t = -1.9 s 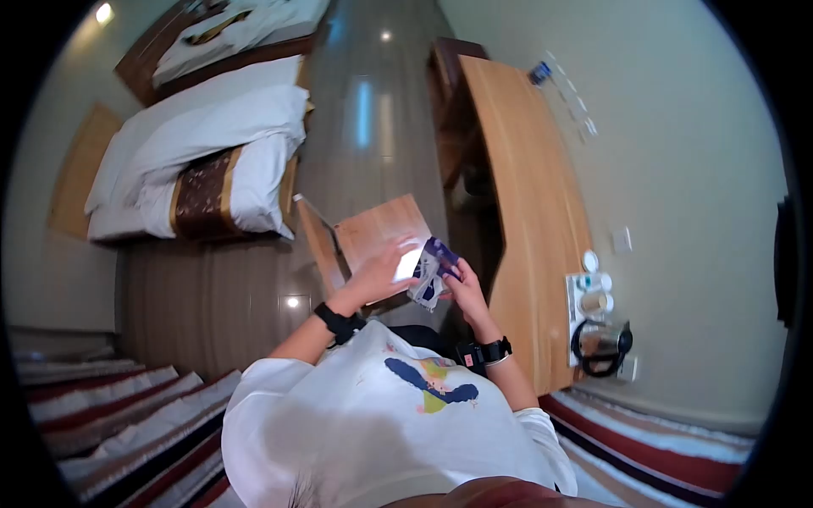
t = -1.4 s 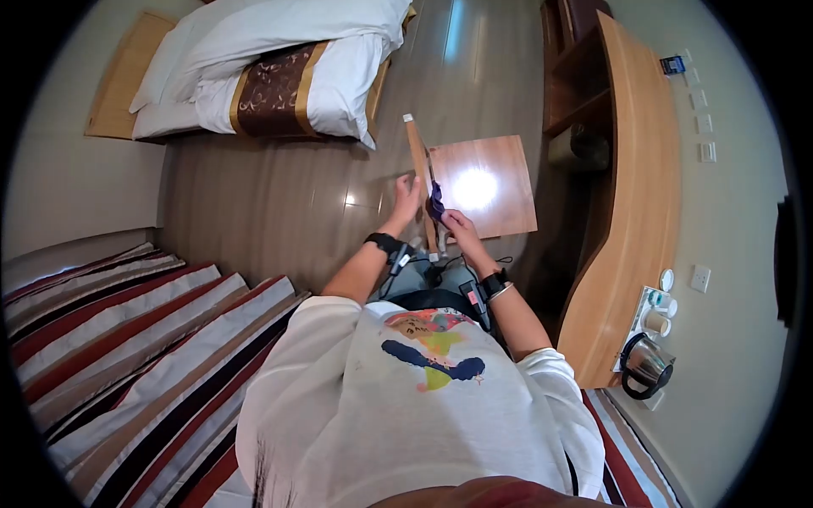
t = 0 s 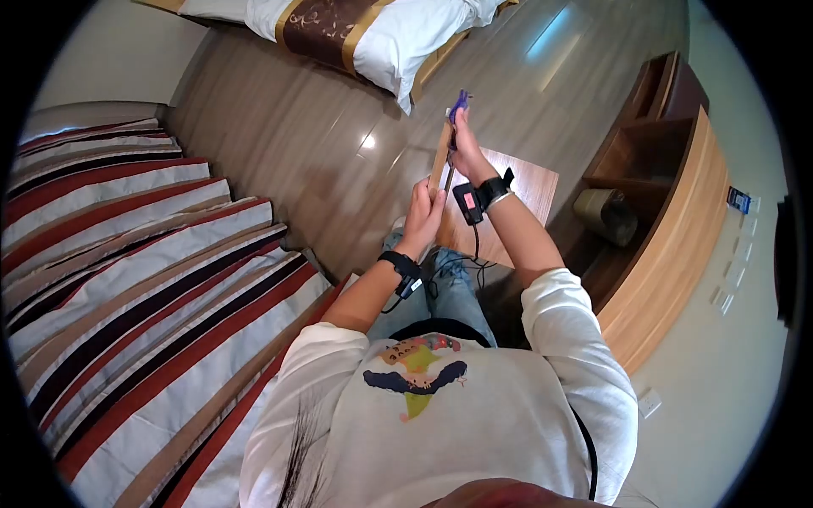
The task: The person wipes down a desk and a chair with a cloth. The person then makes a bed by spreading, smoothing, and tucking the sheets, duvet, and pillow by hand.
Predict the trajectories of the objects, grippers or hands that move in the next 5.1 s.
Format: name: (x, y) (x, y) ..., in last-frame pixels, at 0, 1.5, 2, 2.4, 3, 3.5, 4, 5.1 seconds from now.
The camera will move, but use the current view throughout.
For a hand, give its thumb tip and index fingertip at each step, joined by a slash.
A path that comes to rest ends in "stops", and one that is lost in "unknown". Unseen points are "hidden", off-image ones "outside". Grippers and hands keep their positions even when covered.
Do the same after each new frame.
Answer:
purple and white patterned cloth: (459, 112) (513, 389) (433, 361) (356, 337) (376, 265) (418, 239) (422, 205) (280, 307)
left hand: (442, 190)/(433, 178) (388, 183)/(379, 188) (458, 123)/(472, 119) (468, 151)/(471, 145) (469, 155)/(476, 145) (450, 156)/(456, 149) (448, 153)/(463, 157) (286, 269)/(327, 312)
right hand: (462, 111)/(453, 112) (519, 413)/(525, 394) (432, 387)/(440, 374) (349, 364)/(362, 354) (360, 294)/(385, 286) (417, 253)/(438, 250) (438, 206)/(455, 199) (258, 323)/(291, 323)

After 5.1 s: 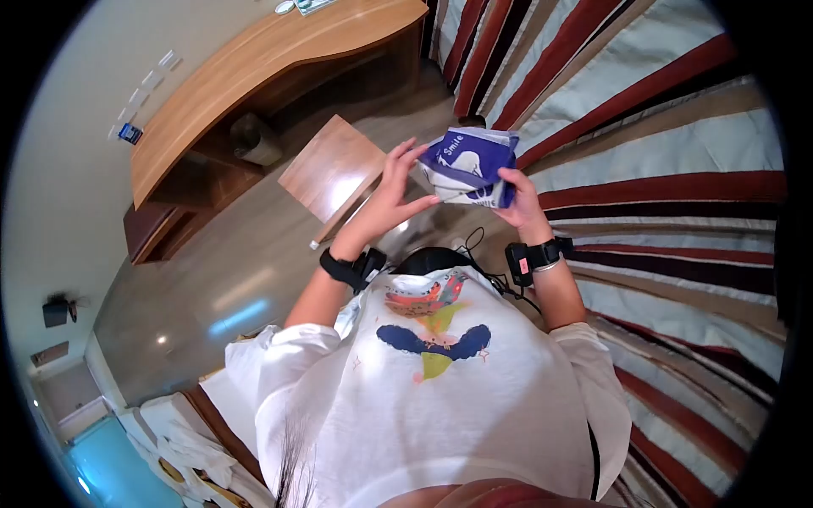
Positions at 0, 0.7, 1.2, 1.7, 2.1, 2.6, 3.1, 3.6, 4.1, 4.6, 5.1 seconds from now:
purple and white patterned cloth: (469, 166) (491, 98) (417, 80) (374, 118) (330, 142) (351, 170) (330, 212) (297, 187) (381, 187) (366, 150) (376, 145)
left hand: (436, 189)/(422, 145) (441, 102)/(451, 109) (406, 62)/(396, 57) (354, 104)/(335, 113) (359, 186)/(362, 211) (360, 194)/(365, 214) (360, 192)/(367, 210) (364, 192)/(368, 211) (359, 193)/(363, 210) stops
right hand: (503, 166)/(479, 152) (520, 85)/(500, 81) (422, 44)/(413, 38) (356, 86)/(357, 98) (330, 132)/(322, 134) (352, 175)/(333, 173) (334, 218)/(315, 219) (301, 190)/(290, 197) (378, 175)/(370, 187) (363, 152)/(351, 154) (352, 137)/(354, 146)

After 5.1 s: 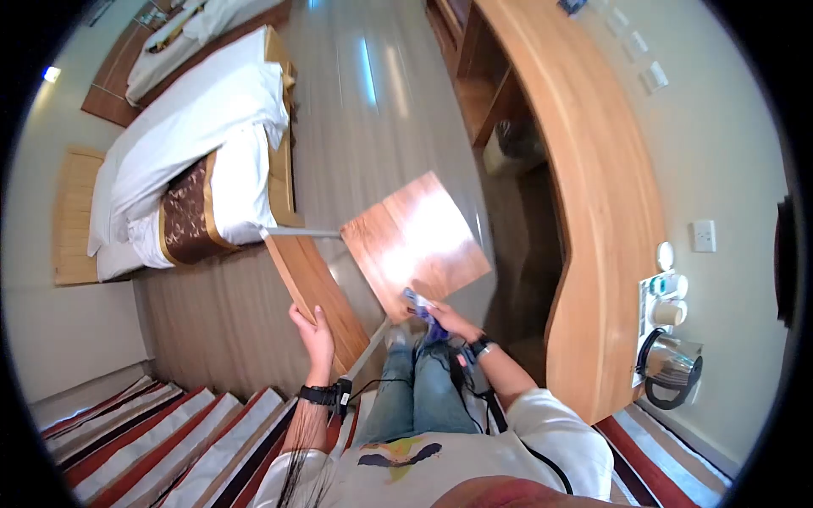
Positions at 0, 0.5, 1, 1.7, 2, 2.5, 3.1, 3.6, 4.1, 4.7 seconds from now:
purple and white patterned cloth: (426, 315) (625, 318) (599, 342) stops
wooden chair with metal frame: (386, 260) (386, 260) (394, 259) (419, 255) (469, 245) (502, 236) (522, 203) (520, 200) (513, 200) (521, 197)
left hand: (317, 306)/(299, 298) (330, 296)/(299, 284) (289, 221)/(275, 206) (336, 207)/(341, 205) (425, 179)/(429, 181) (507, 145)/(507, 149) (545, 115)/(545, 119) (537, 116)/(537, 120) (529, 121)/(531, 123) (533, 123)/(534, 125)
right hand: (427, 304)/(418, 300) (626, 339)/(648, 328) (434, 366)/(435, 359) (424, 342)/(422, 342) (487, 337)/(482, 333) (542, 307)/(538, 308) (573, 262)/(568, 253) (571, 253)/(564, 244) (563, 256)/(558, 247) (567, 255)/(564, 257)

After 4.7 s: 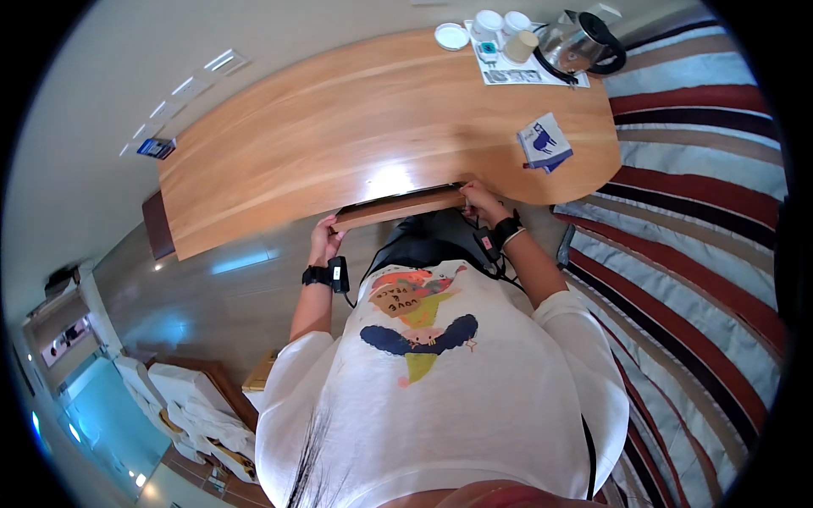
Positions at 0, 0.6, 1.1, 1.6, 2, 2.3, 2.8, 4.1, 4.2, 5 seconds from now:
purple and white patterned cloth: (545, 142) (545, 141) (553, 165) (588, 166) (570, 174) (561, 190) stops
wooden chair with metal frame: (400, 206) (400, 207) (387, 195) stops
white duvet: (335, 409) (335, 409) (335, 409) (335, 409) (335, 409) (335, 409) (335, 409) (381, 433) (379, 434) (375, 455)
left hand: (333, 217)/(333, 213) (334, 220)/(331, 214) (367, 249)/(366, 244) (425, 312)/(426, 305) (442, 374)/(441, 366) (476, 430)/(476, 425) (524, 425)/(525, 420) (434, 488)/(434, 487) (427, 486)/(427, 482) (392, 502)/(388, 501)
right hand: (462, 186)/(463, 187) (531, 129)/(546, 118) (541, 183)/(543, 152) (564, 168)/(575, 144) (544, 182)/(552, 151) (536, 206)/(535, 198) (454, 336)/(460, 328) (385, 474)/(392, 467) (382, 473)/(389, 469) (371, 473)/(373, 474)

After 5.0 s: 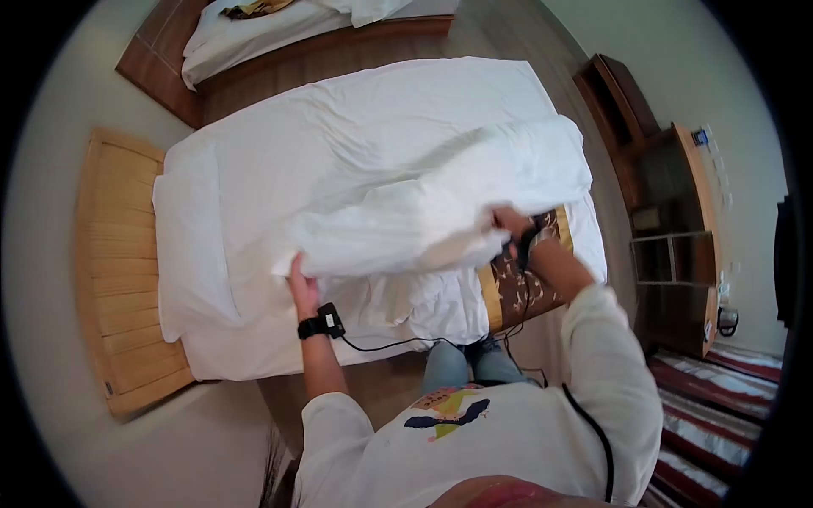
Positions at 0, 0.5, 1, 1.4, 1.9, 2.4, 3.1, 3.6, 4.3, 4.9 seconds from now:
white duvet: (426, 222) (393, 159) (417, 187) (417, 190) (425, 224) (394, 228) (417, 180) stops
left hand: (309, 258)/(299, 246) (283, 248)/(279, 237) (406, 309)/(383, 308) (399, 314)/(399, 318) (414, 340)/(413, 340) (295, 404)/(296, 408) (596, 268)/(597, 273) (651, 235)/(650, 236) (646, 170)/(644, 171) (625, 268)/(623, 263)
right hand: (489, 210)/(489, 216) (399, 187)/(387, 177) (518, 328)/(514, 328) (523, 346)/(518, 345) (539, 374)/(533, 374) (528, 357)/(521, 359) (665, 383)/(663, 378) (707, 327)/(705, 324) (699, 218)/(697, 218) (606, 103)/(601, 102)

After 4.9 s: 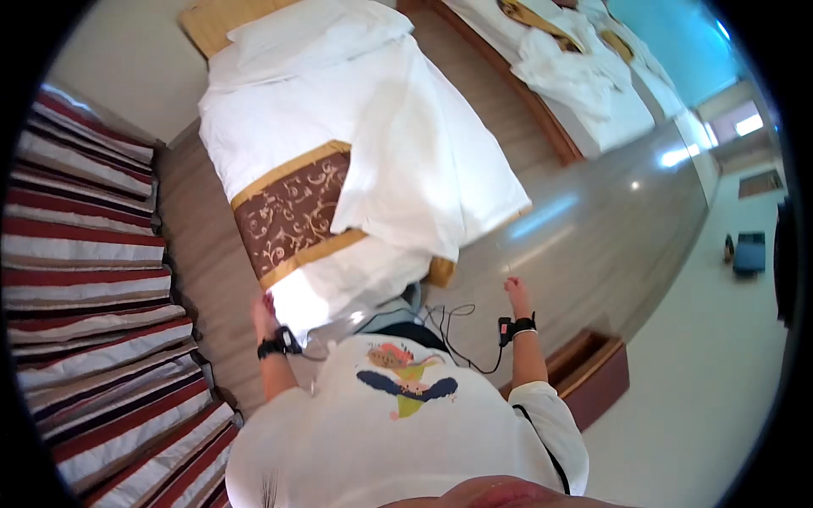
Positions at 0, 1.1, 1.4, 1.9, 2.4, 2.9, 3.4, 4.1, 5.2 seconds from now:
white duvet: (349, 127) (325, 138) (335, 132) (345, 150) (366, 141) (412, 144) (466, 206) (460, 166) (370, 110)
brown and gold patterned bed runner: (295, 213) (295, 213) (277, 215) (294, 204) (325, 184) (419, 191) (485, 281) (497, 232) (375, 109)
left hand: (261, 292)/(267, 289) (383, 343)/(388, 340) (331, 277)/(352, 266) (290, 280)/(294, 276) (409, 213)/(397, 206) (514, 262)/(506, 258) (572, 352)/(562, 353) (562, 240)/(551, 242) (440, 54)/(430, 60)
right hand: (509, 279)/(509, 275) (414, 198)/(407, 198) (415, 130)/(408, 137) (504, 143)/(499, 147) (524, 141)/(521, 143) (574, 151)/(565, 144) (627, 235)/(615, 224) (613, 158)/(608, 159) (391, 6)/(380, 0)

